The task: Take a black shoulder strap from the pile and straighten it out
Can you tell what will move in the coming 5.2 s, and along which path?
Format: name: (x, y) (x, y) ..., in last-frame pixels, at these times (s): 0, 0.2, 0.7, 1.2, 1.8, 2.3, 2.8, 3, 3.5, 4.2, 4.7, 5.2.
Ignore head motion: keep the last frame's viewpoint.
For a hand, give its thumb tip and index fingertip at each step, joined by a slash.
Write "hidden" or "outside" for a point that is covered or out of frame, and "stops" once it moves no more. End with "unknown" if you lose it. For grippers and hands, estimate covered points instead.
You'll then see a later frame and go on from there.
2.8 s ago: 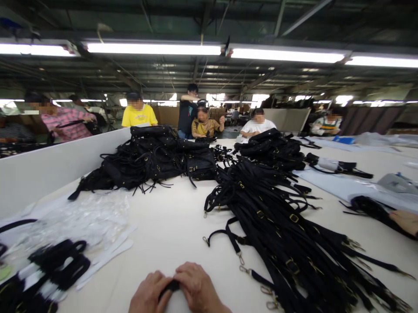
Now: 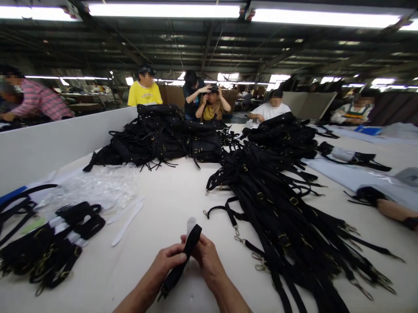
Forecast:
folded black shoulder strap: (182, 261) (176, 253) (176, 249) (180, 246) (174, 245) (174, 245) (171, 247) (171, 248) (173, 251) (171, 254) (171, 252) (174, 245)
white paper band: (192, 231) (212, 246) (180, 243) (183, 260) (174, 243) (174, 244) (174, 243) (174, 244) (180, 242) (176, 251) (174, 247) (175, 241)
left hand: (187, 255)/(190, 251) (181, 246)/(185, 245) (181, 244)/(186, 239) (171, 251)/(179, 243) (170, 251)/(172, 233) (170, 251)/(172, 233) (169, 252)/(172, 232) (170, 252)/(173, 233) (172, 252)/(176, 234) (170, 251)/(171, 228) unknown
right hand: (191, 236)/(188, 236) (207, 229)/(204, 228) (186, 244)/(182, 244) (192, 265)/(178, 261) (178, 245)/(174, 249) (178, 244)/(177, 252) (175, 242)/(175, 249) (174, 241)/(174, 248) (180, 246)/(176, 232) (176, 242)/(173, 245) (179, 243)/(176, 243) (181, 242)/(178, 247)

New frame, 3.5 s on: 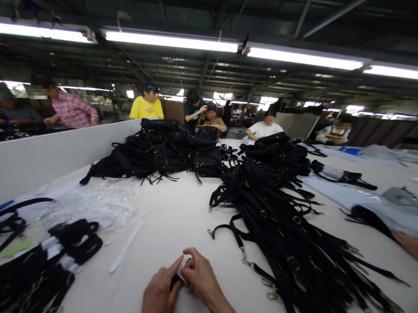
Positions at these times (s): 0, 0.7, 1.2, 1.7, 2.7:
folded black shoulder strap: (178, 279) (176, 282) (177, 279) (182, 271) (157, 259)
white paper band: (185, 268) (182, 279) (180, 274) (183, 267) (158, 257)
left hand: (176, 279)/(180, 258) (174, 279)/(175, 250) unknown
right hand: (187, 272)/(181, 255) (182, 268)/(178, 271) (185, 268)/(181, 269) (192, 269)/(189, 274) unknown

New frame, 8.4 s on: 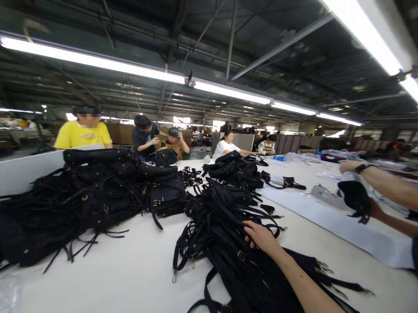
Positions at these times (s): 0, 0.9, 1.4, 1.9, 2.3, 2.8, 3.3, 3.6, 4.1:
long black shoulder strap with clasps: hidden hidden (266, 294) outside outside outside outside outside outside
right hand: (246, 227)/(241, 224) (255, 219)/(247, 216) (250, 255)/(234, 244) outside outside outside outside/(291, 297) (327, 307)/(308, 291) outside

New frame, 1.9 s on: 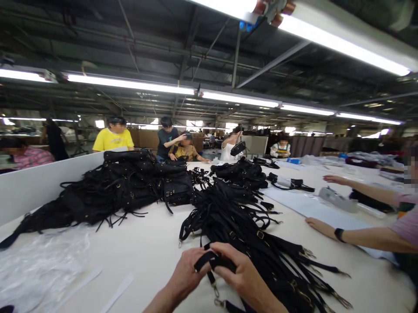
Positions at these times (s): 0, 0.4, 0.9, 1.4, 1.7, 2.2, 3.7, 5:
long black shoulder strap with clasps: (219, 263) (219, 269) (196, 272) (178, 243) (179, 256) (164, 309) outside outside
right hand: (218, 274)/(208, 252) (243, 289)/(229, 273) (234, 268)/(232, 273) (255, 248)/(247, 239) (267, 244)/(263, 242) (243, 265)/(243, 268) (203, 303)/(199, 306) (197, 305)/(194, 307)

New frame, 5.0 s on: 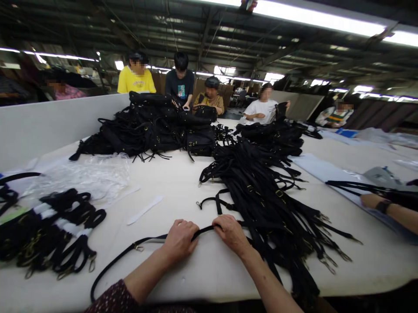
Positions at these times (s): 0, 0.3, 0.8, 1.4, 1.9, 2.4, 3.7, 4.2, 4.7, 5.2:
long black shoulder strap with clasps: (205, 230) (197, 231) (180, 236) (174, 239) (164, 238) (167, 242) (160, 236) (168, 235) (173, 233) (163, 233)
left hand: (196, 239)/(198, 233) (193, 235)/(194, 236) (159, 239)/(162, 240) (135, 253)/(139, 252) (117, 245)/(126, 243) (121, 267)/(129, 259) (105, 241)/(109, 241) (100, 242)/(110, 234) unknown
right hand: (215, 226)/(213, 226) (202, 236)/(198, 231) (203, 229)/(200, 229) (202, 226)/(199, 227) (199, 224)/(197, 222) (199, 223)/(197, 222) (199, 223)/(197, 222) (201, 224)/(199, 224) (203, 227)/(200, 227) (199, 223)/(197, 223)

